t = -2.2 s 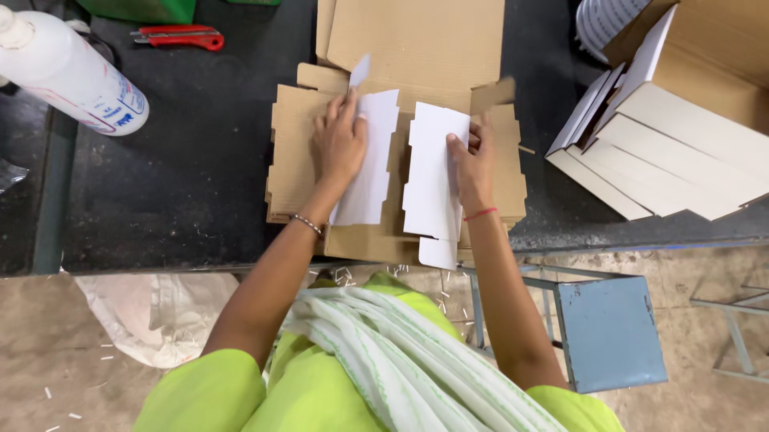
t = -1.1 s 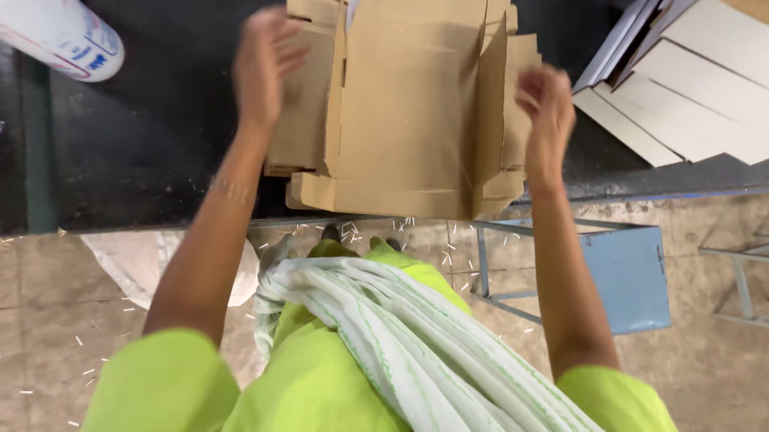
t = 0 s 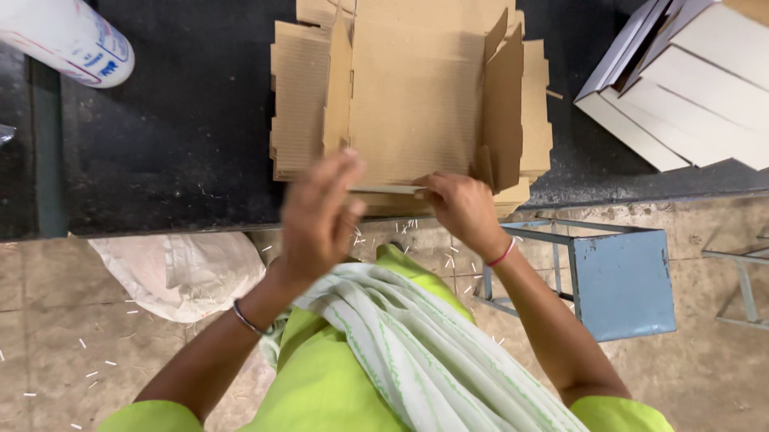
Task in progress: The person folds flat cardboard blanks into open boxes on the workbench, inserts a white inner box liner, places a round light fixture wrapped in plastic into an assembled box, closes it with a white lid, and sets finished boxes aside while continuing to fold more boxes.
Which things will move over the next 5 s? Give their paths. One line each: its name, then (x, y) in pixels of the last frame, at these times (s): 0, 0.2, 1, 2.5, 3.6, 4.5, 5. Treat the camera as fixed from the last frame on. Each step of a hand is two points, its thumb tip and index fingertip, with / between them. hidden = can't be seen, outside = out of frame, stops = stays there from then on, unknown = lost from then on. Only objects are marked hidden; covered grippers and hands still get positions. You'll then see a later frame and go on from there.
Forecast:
brown and white cardboard box blank: (418, 102) (420, 96) (420, 96) (419, 100) (433, 91) (475, 78) (421, 55)
left hand: (349, 192)/(347, 159) (294, 44)/(314, 27) (343, 1)/(343, 14) (349, 25)/outside (363, 65)/(338, 38) (450, 148)/(437, 131) (407, 143)/(418, 105)
right hand: (426, 194)/(416, 185) (428, 186)/(424, 178) (428, 184)/(422, 175) (414, 188)/(374, 155) (381, 172)/(389, 141) (451, 151)/(469, 147) (547, 94)/(539, 55)

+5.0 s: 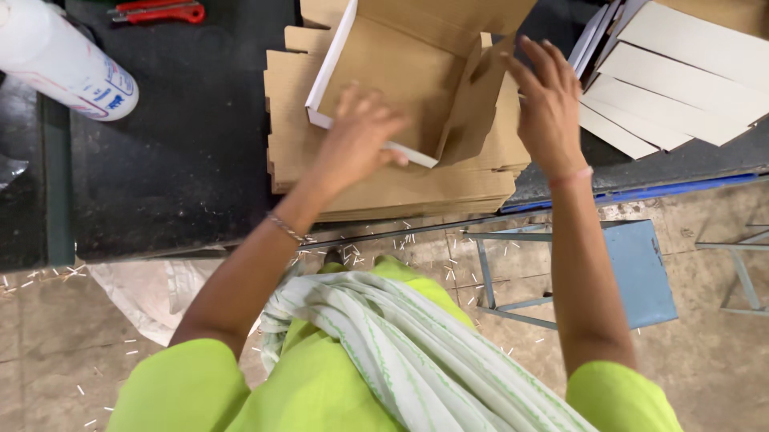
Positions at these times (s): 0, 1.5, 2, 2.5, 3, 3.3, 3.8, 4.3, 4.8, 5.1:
brown and white cardboard box blank: (402, 78) (414, 70) (413, 67) (405, 71) (406, 82) (411, 115) (499, 50) (755, 10) outside outside
brown and white cardboard box blank: (361, 174) (361, 174) (361, 174) (361, 174) (361, 174) (361, 174) (361, 174) (361, 174) (395, 118) (396, 121)
left hand: (398, 159)/(404, 123) (419, 166)/(404, 160) (399, 127)/(392, 100) (417, 142)/(402, 138) (427, 146)/(409, 138) (441, 138)/(442, 96) (281, 84)/(248, 51) (279, 155)/(250, 133) (282, 162)/(254, 141) (279, 165)/(254, 147)
right hand: (522, 102)/(509, 67) (513, 133)/(474, 122) (475, 103)/(452, 86) (437, 150)/(438, 119) (442, 148)/(442, 123) (475, 118)/(468, 103) (504, 141)/(489, 136) outside (456, 186)/(454, 161) (522, 159)/(538, 135)

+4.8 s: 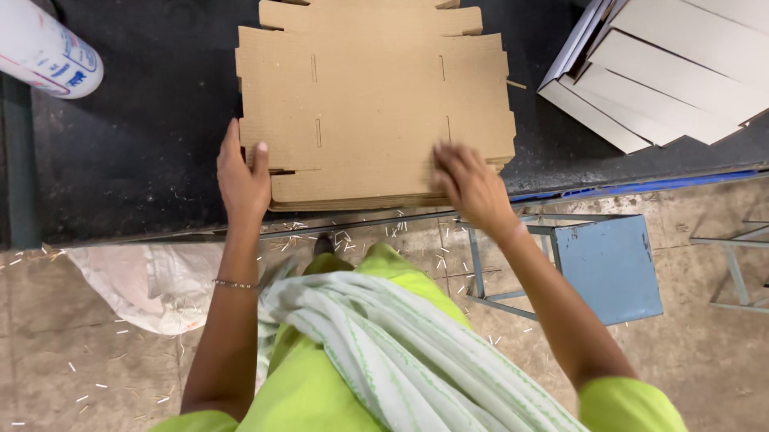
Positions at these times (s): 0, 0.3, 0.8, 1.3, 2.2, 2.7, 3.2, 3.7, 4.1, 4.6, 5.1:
brown and white cardboard box blank: (379, 102) (382, 104) (383, 107) (394, 105) (385, 94) (385, 97) (382, 101) (377, 110) (371, 108) (370, 113) (380, 86)
left hand: (262, 145)/(233, 122) (258, 148)/(232, 128) (254, 136)/(229, 114) (351, 143)/(331, 97) (320, 45)/(296, 45) (322, 65)/(305, 18) (350, 52)/(340, 41) outside/(319, 8) (306, 223)/(296, 203) (329, 199)/(331, 167) (253, 26)/(275, 19)
right hand: (440, 175)/(439, 149) (509, 148)/(526, 124) (534, 122)/(539, 100) (467, 141)/(481, 110) (449, 51)/(449, 43) (434, 83)/(470, 43) (418, 56)/(425, 51) (475, 21)/(447, 34) (457, 216)/(453, 207) (390, 227)/(382, 202) (414, 168)/(399, 161)

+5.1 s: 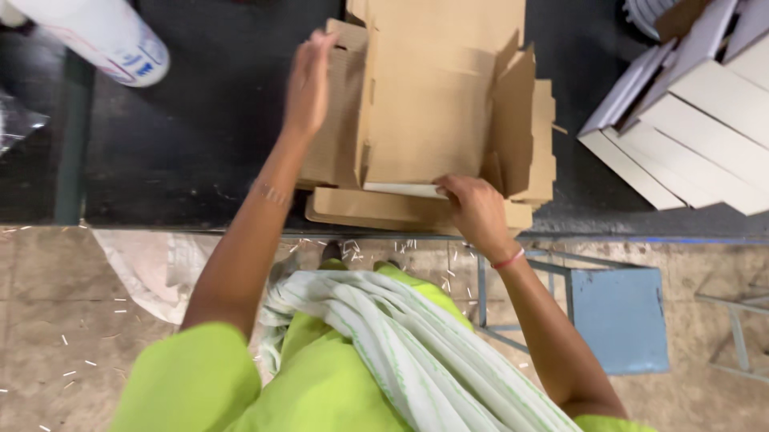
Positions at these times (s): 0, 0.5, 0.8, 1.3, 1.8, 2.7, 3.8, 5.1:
brown and white cardboard box blank: (430, 108) (437, 109) (435, 118) (431, 118) (435, 115) (438, 127) (438, 126) (464, 101)
left hand: (323, 36)/(341, 31) outside/(415, 6) outside/(393, 33) (362, 15)/(385, 36) (379, 71)/(356, 21) (387, 83)/(369, 56) (377, 92)/(365, 57) (397, 124)/(403, 119)
right hand: (450, 191)/(437, 182) (456, 196)/(440, 184) (453, 194)/(440, 183) (450, 192)/(439, 183) (442, 198)/(419, 176) (425, 207)/(388, 172) (407, 202)/(413, 186) (418, 197)/(426, 174)

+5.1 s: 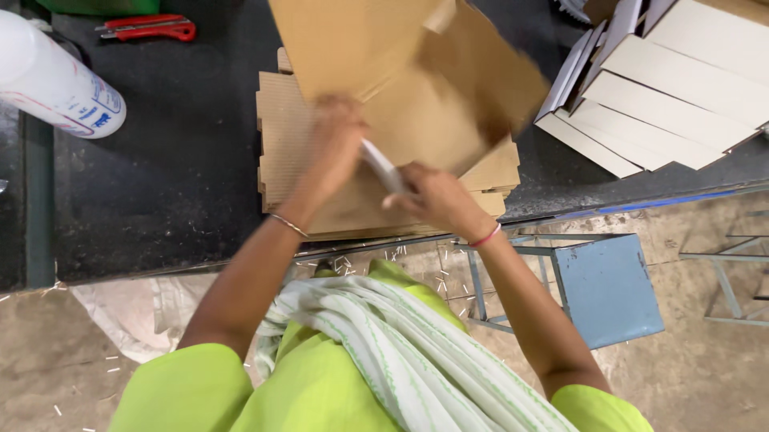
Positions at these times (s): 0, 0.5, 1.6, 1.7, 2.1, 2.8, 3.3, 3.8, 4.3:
brown and white cardboard box blank: (421, 102) (388, 124) (420, 88) (421, 85) (423, 87) (422, 84) (413, 76) (410, 84) (403, 87)
left hand: (362, 135)/(367, 129) (370, 195)/(374, 194) (425, 196)/(406, 162) (427, 193)/(407, 160) (427, 189)/(406, 175) (386, 168)/(380, 159) (367, 128)/(353, 120) (393, 156)/(383, 145) (411, 158)/(387, 157)
right hand: (393, 200)/(396, 176) (483, 153)/(471, 142) (503, 162)/(486, 141) (505, 162)/(482, 142) (496, 161)/(463, 141) (453, 143)/(439, 134) (454, 121)/(433, 115) (417, 164)/(419, 137) (410, 165)/(418, 139)

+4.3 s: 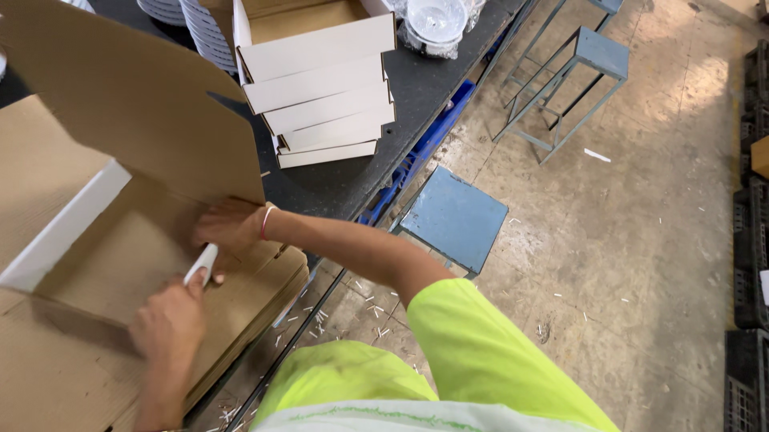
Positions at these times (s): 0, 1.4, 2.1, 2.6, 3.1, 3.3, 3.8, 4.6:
brown and white cardboard box blank: (126, 234) (299, 11) (41, 148) stops
brown and white cardboard box blank: (72, 366) (72, 366) (72, 366) (156, 287) (161, 274) (173, 275) (158, 274) (162, 270)
left hand: (205, 271)/(189, 286) (17, 407)/outside (96, 418)/outside (69, 425)/outside (108, 401)/(104, 390) (180, 342)/(145, 339) (177, 298)/(138, 293) (99, 285)/(77, 271)
right hand: (215, 274)/(206, 247) outside (256, 332)/(232, 309) (290, 208)/(295, 188) (298, 207)/(297, 206) (261, 252)/(252, 219) (223, 244)/(214, 239) (205, 220)/(188, 190)

